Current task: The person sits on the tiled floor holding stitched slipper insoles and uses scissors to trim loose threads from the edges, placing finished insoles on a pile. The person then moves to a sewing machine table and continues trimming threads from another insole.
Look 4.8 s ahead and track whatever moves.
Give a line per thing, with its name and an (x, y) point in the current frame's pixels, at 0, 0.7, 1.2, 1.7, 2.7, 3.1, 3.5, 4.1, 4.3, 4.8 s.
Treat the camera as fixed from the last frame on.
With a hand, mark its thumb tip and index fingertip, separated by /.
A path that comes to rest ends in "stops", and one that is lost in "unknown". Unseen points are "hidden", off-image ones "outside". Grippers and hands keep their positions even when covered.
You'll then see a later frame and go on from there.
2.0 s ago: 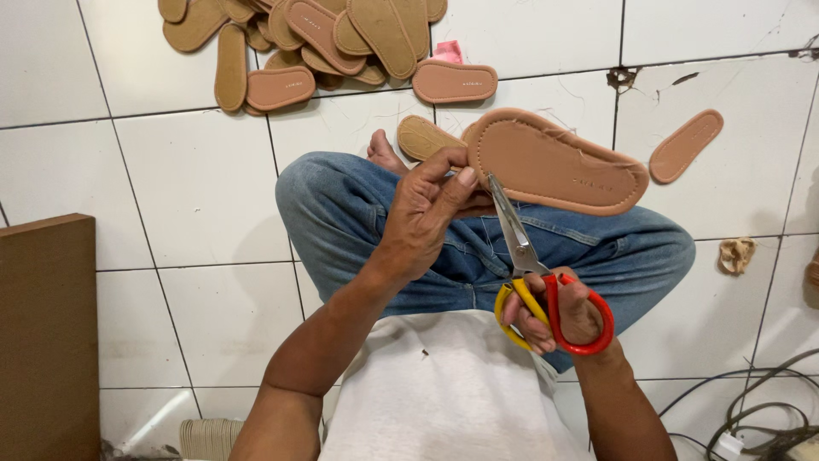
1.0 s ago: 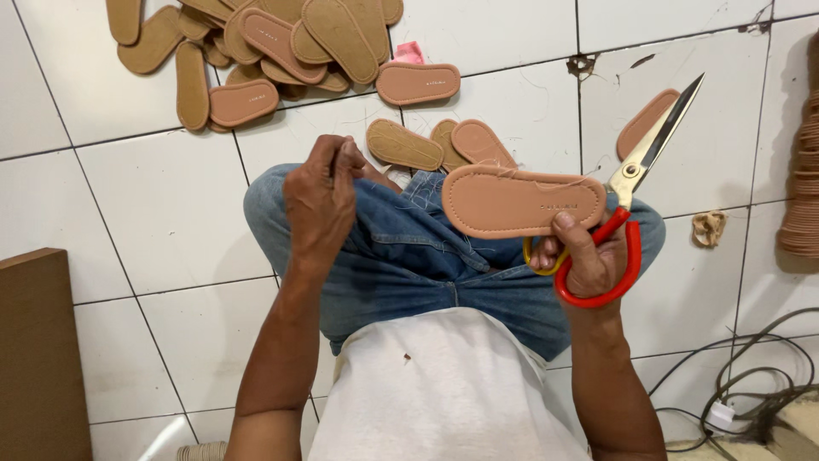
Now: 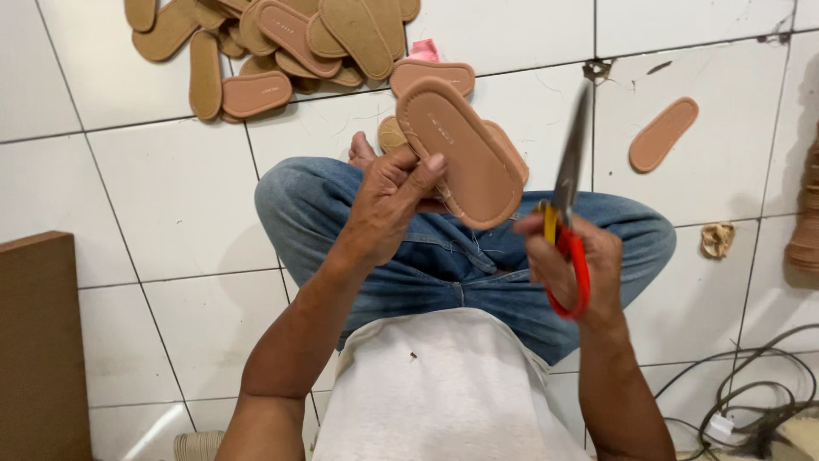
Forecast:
scissors with red and yellow handles: (564, 211) (548, 282) (560, 284) (561, 289) (559, 297) (654, 225) (698, 220) (565, 274) stops
pink stitched insole with tan underside: (459, 152) (496, 143) (526, 157) (537, 175) (542, 196) (549, 205) (576, 198) (568, 179) stops
left hand: (436, 158)/(459, 162) (467, 154)/(493, 153) (497, 169)/(518, 170) (508, 185)/(529, 186) (512, 210)/(528, 225) (531, 235)/(546, 220) (474, 183)/(489, 161) (488, 166)/(510, 166) (489, 167)/(512, 164) (493, 172)/(517, 168)
right hand: (536, 240)/(520, 230) (606, 299)/(542, 328) (629, 304)/(546, 328) (629, 308)/(567, 325) (623, 317)/(554, 340) (605, 244)/(599, 255) (634, 236)/(630, 244) (635, 295)/(538, 322) (637, 292)/(544, 322) (622, 313)/(544, 316)

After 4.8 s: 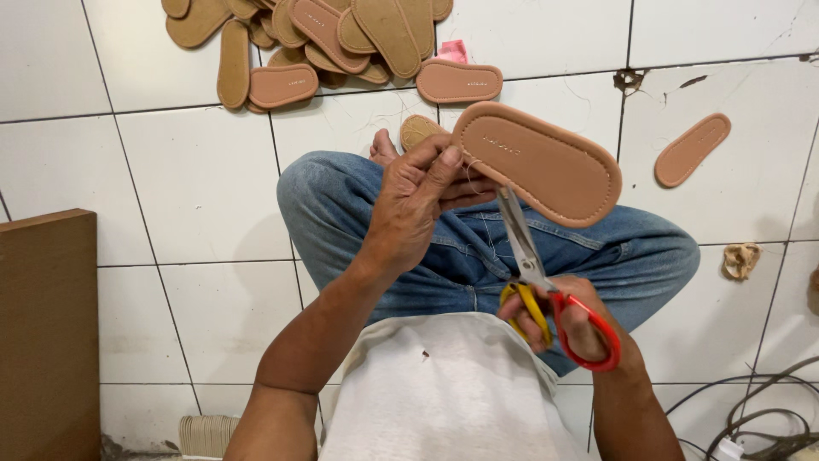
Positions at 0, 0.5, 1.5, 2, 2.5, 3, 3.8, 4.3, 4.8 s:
scissors with red and yellow handles: (534, 273) (540, 264) (540, 273) (535, 277) (525, 279) (530, 285) (526, 277) (589, 275) (677, 198)
pink stitched insole with tan underside: (537, 164) (558, 179) (553, 189) (547, 205) (543, 207) (545, 212) (557, 205) (550, 184) (553, 187)
left hand: (450, 152)/(479, 149) (484, 179)/(498, 165) (483, 192)/(495, 170) (482, 206)/(491, 181) (464, 188)/(485, 187) (459, 180)/(483, 193) (463, 184)/(494, 181) (454, 173)/(488, 170) (487, 179)/(493, 128)
right hand: (585, 311)/(512, 313) (605, 280)/(528, 313) (599, 291)/(529, 320) (600, 303)/(517, 327) (563, 316)/(507, 319) (595, 309)/(510, 332) (584, 293)/(530, 314) (609, 312)/(557, 293) (610, 210)/(608, 210)

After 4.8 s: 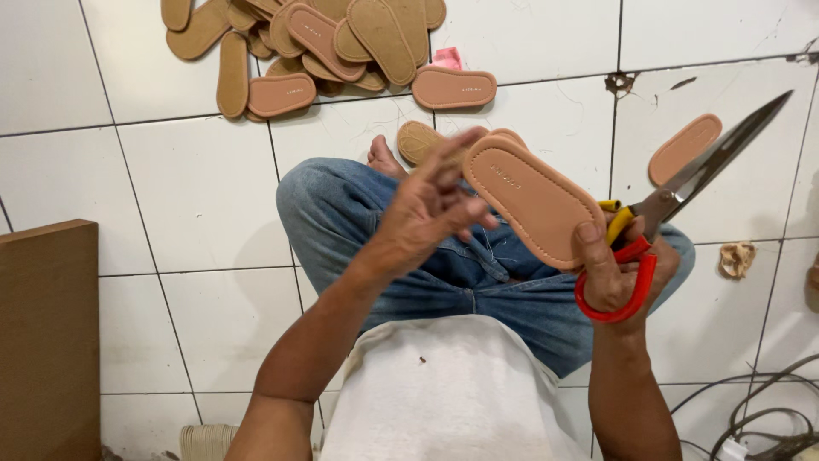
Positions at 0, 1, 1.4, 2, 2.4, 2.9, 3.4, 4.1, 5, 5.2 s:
scissors with red and yellow handles: (654, 211) (611, 191) (513, 171) (530, 213) (530, 181) (583, 230) (582, 253) (560, 254) (540, 284) (566, 257)
pink stitched insole with tan underside: (535, 201) (509, 195) (512, 200) (493, 144) (504, 152) (480, 91) (492, 102) (505, 117) (482, 101) (475, 106)
left hand: (467, 196)/(473, 146) (490, 176)/(496, 157) (504, 180)/(509, 166) (462, 130)/(470, 124) (490, 143)/(495, 131) (436, 89)/(444, 69) (453, 88)/(460, 40) (471, 98)/(481, 59) (445, 87)/(447, 40) (438, 90)/(440, 49)
right hand: (590, 224)/(589, 223) (553, 204)/(567, 187) (546, 194)/(557, 190) (497, 221)/(532, 214) (510, 191)/(534, 198) (582, 264)/(548, 242) (624, 257)/(570, 298) (592, 265)/(553, 306) (561, 315)/(539, 319) (622, 267)/(536, 309)

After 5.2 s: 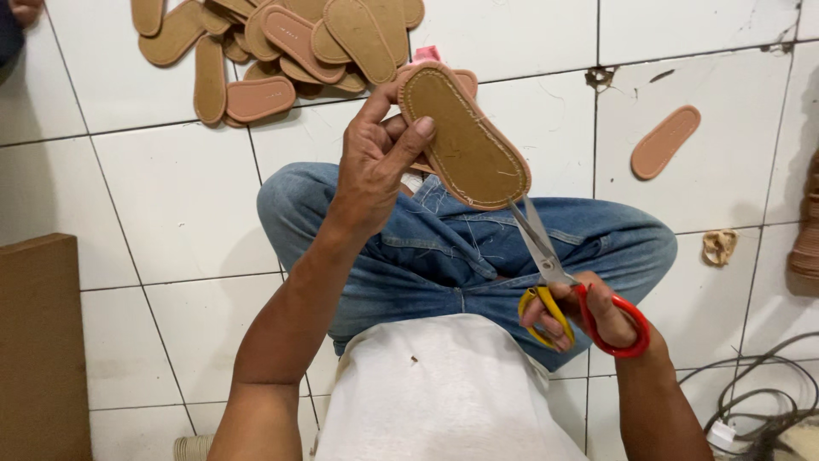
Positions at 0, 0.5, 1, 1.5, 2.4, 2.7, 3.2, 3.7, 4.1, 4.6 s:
scissors with red and yellow handles: (555, 274) (551, 271) (537, 199) (498, 288) (571, 246) (573, 183) (594, 174) (584, 158) (572, 178) (557, 198)
pink stitched insole with tan underside: (463, 136) (453, 150) (462, 202) (473, 173) (462, 166) (495, 218) (495, 203) (469, 181) (343, 42) (382, 50)
left hand: (427, 123)/(427, 81) (420, 134)/(425, 100) (451, 183)/(460, 149) (441, 156)/(447, 125) (431, 152)/(434, 124) (465, 265)/(482, 258) (471, 202)/(476, 182) (449, 183)/(452, 168) (347, 58)/(327, 27) (443, 143)/(447, 128)
right hand: (608, 285)/(528, 322) (588, 292)/(535, 312) (498, 209)/(504, 204) (489, 327)/(489, 286) (543, 259)/(537, 252) (538, 207)/(516, 207) (544, 197)/(540, 192) (545, 175)/(542, 180) (544, 197)/(546, 201) (529, 213)/(531, 216)

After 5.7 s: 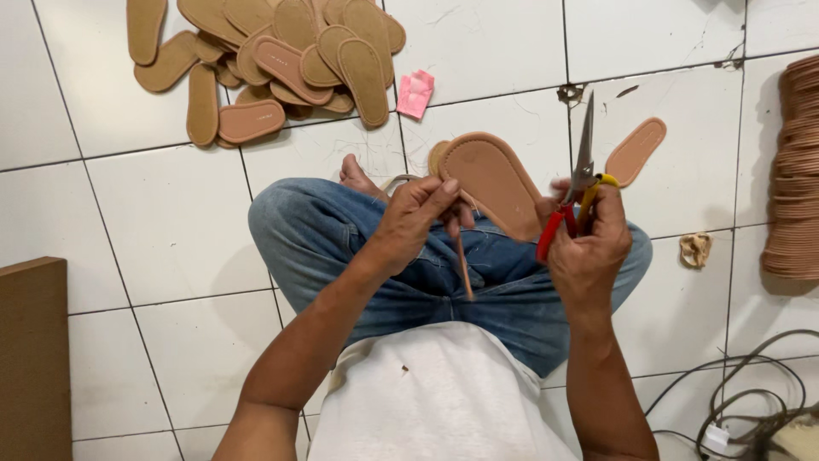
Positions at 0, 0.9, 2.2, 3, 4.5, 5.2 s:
scissors with red and yellow handles: (581, 188) (515, 285) (518, 277) (583, 225) (588, 225) (523, 282)
pink stitched insole with tan underside: (494, 186) (486, 187) (502, 187) (507, 191) (499, 209) (470, 194)
pink stitched insole with tan underside: (461, 250) (439, 222) (458, 249) (465, 232) (406, 176) (443, 249)
left hand: (452, 183)/(470, 204) (435, 166)/(463, 167) (440, 172)/(472, 167) (445, 177)/(476, 172) (452, 205)/(448, 210) (447, 183)/(458, 194)
right hand: (536, 200)/(563, 184) (569, 298)/(506, 323) (581, 291)/(518, 322) (548, 245)/(546, 249) (543, 254)/(528, 260) (566, 307)/(497, 314)

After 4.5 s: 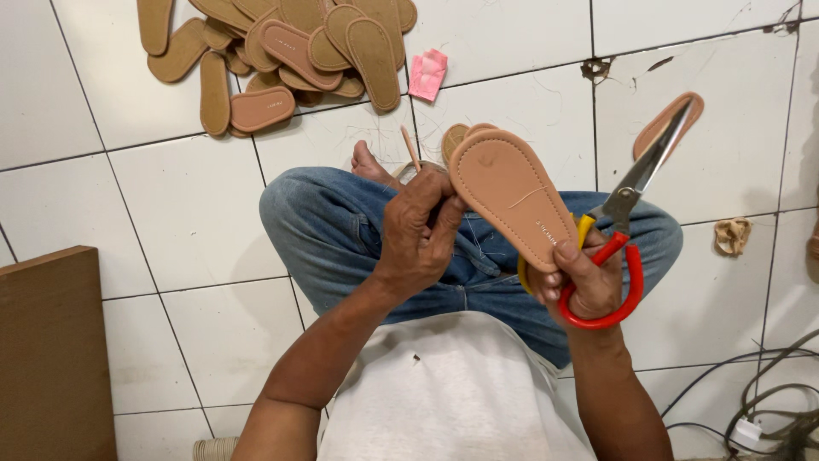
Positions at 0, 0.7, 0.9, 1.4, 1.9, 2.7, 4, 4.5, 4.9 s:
scissors with red and yellow handles: (614, 213) (543, 272) (538, 255) (571, 166) (495, 211) (548, 166) (512, 267) stops
pink stitched insole with tan underside: (514, 199) (479, 185) (479, 191) (474, 134) outside outside outside hidden hidden
pink stitched insole with tan underside: (417, 164) (457, 239) (461, 242) (441, 225) (430, 220) (460, 230) (481, 172) (486, 181) (489, 183)
left hand: (467, 193)/(463, 197) (462, 170)/(473, 181) (464, 177)/(475, 188) (430, 180)/(440, 182) (406, 148)/(419, 147) (464, 183)/(469, 174) (411, 149)/(437, 146) (420, 153)/(444, 149) (422, 155)/(446, 150)
right hand: (564, 243)/(548, 249) (587, 299)/(514, 304) (583, 274)/(513, 298) (517, 188)/(515, 198) (434, 277)/(456, 236) (515, 203)/(521, 187) (572, 279)/(507, 318) (578, 277)/(536, 308) (574, 279)/(529, 308)

